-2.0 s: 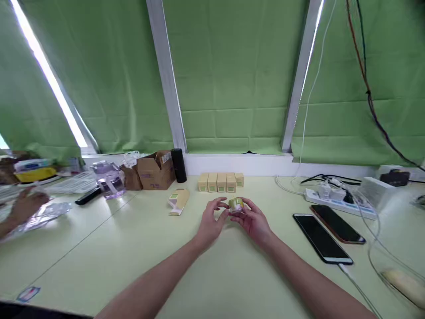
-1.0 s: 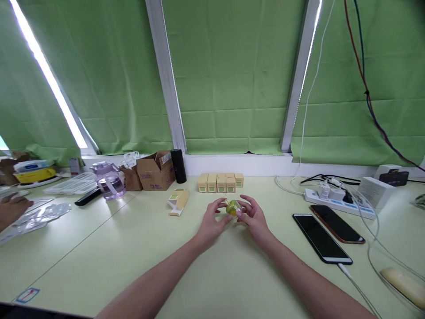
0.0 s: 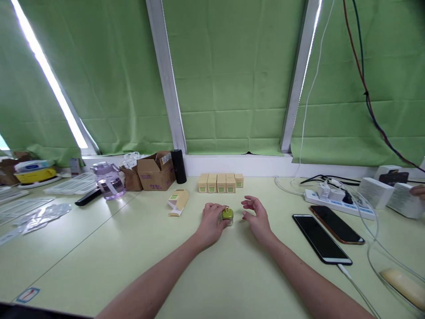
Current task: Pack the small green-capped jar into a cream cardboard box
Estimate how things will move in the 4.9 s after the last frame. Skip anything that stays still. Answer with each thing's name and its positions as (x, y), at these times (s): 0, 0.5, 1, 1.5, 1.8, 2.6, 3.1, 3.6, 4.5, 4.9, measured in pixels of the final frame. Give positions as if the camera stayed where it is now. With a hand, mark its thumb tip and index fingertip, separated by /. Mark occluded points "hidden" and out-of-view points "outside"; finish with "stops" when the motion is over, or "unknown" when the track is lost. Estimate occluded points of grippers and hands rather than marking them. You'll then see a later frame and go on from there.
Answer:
cream cardboard box with flaps: (178, 202) (178, 202) (180, 201) (188, 191) (213, 184) (237, 201) (229, 215) (225, 211) (225, 202) (230, 204)
left hand: (228, 221)/(230, 210) (221, 209)/(219, 199) (186, 197)/(175, 189) (185, 197)/(183, 186) (209, 194)/(208, 185) (224, 212)/(224, 192) (224, 217)/(224, 206) (230, 220)/(221, 201) (221, 199)/(215, 196) (221, 202)/(218, 199)
right hand: (244, 212)/(245, 199) (244, 212)/(246, 200) (244, 211)/(245, 200) (243, 209)/(245, 198) (236, 210)/(237, 200) (240, 211)/(243, 197) (245, 215)/(234, 210) (244, 213)/(241, 199) (242, 214)/(234, 200) (243, 212)/(232, 202)

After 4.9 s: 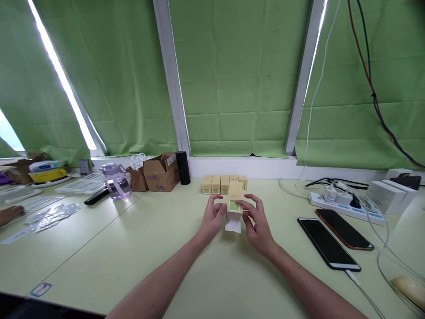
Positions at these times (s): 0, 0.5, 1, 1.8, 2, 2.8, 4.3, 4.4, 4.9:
left hand: (226, 203)/(223, 200) (234, 216)/(231, 201) (231, 210)/(229, 200) (232, 211)/(231, 200) (231, 214)/(232, 197) (233, 214)/(229, 198) (230, 210)/(227, 201) stops
right hand: (247, 214)/(237, 203) (246, 211)/(239, 201) (241, 214)/(238, 202) (240, 213)/(238, 201) (243, 210)/(241, 200) (242, 210)/(238, 202) (238, 214)/(236, 204) (238, 214)/(237, 205) (239, 211)/(236, 205)

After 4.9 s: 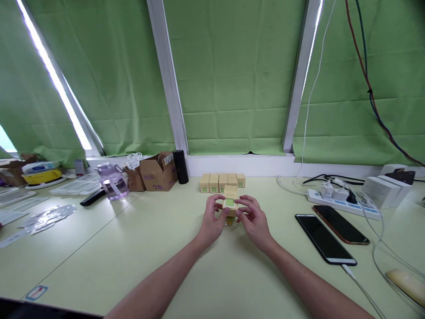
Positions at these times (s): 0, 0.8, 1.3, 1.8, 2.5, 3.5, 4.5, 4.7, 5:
small green-capped jar: (230, 221) (230, 221) (230, 221) (230, 221) (237, 213) (247, 207) (241, 206) (240, 207) (236, 212)
cream cardboard box with flaps: (230, 201) (232, 192) (224, 194) (216, 195) (219, 207) (229, 215) (235, 224) stops
left hand: (229, 207)/(224, 200) (228, 210)/(226, 194) (223, 204)/(220, 195) (217, 199)/(208, 192) (220, 210)/(215, 198) (223, 205)/(224, 199) (226, 213)/(230, 202) stops
right hand: (237, 209)/(234, 203) (233, 213)/(231, 201) (233, 222)/(230, 201) (232, 224)/(224, 208) (242, 219)/(237, 208) (248, 211)/(246, 203) (242, 212)/(243, 199) (242, 214)/(241, 202) (241, 218)/(238, 207)

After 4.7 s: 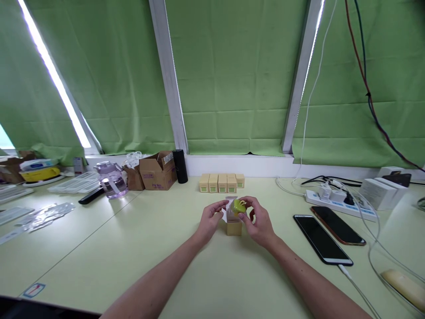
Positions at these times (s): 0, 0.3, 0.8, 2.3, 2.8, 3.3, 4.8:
small green-capped jar: (239, 207) (236, 212) (232, 217) (235, 220) (235, 220) (235, 220) hidden
left hand: (224, 215)/(229, 202) (223, 215)/(229, 202) (223, 215)/(228, 203) (229, 212)/(229, 203) (234, 213)/(228, 203) (234, 215)/(227, 203) (231, 216)/(229, 214)
right hand: (241, 214)/(240, 202) (240, 218)/(237, 207) (238, 213)/(234, 216) (249, 205)/(246, 201) (246, 208)/(245, 200) (244, 210)/(244, 201) (241, 214)/(239, 205)

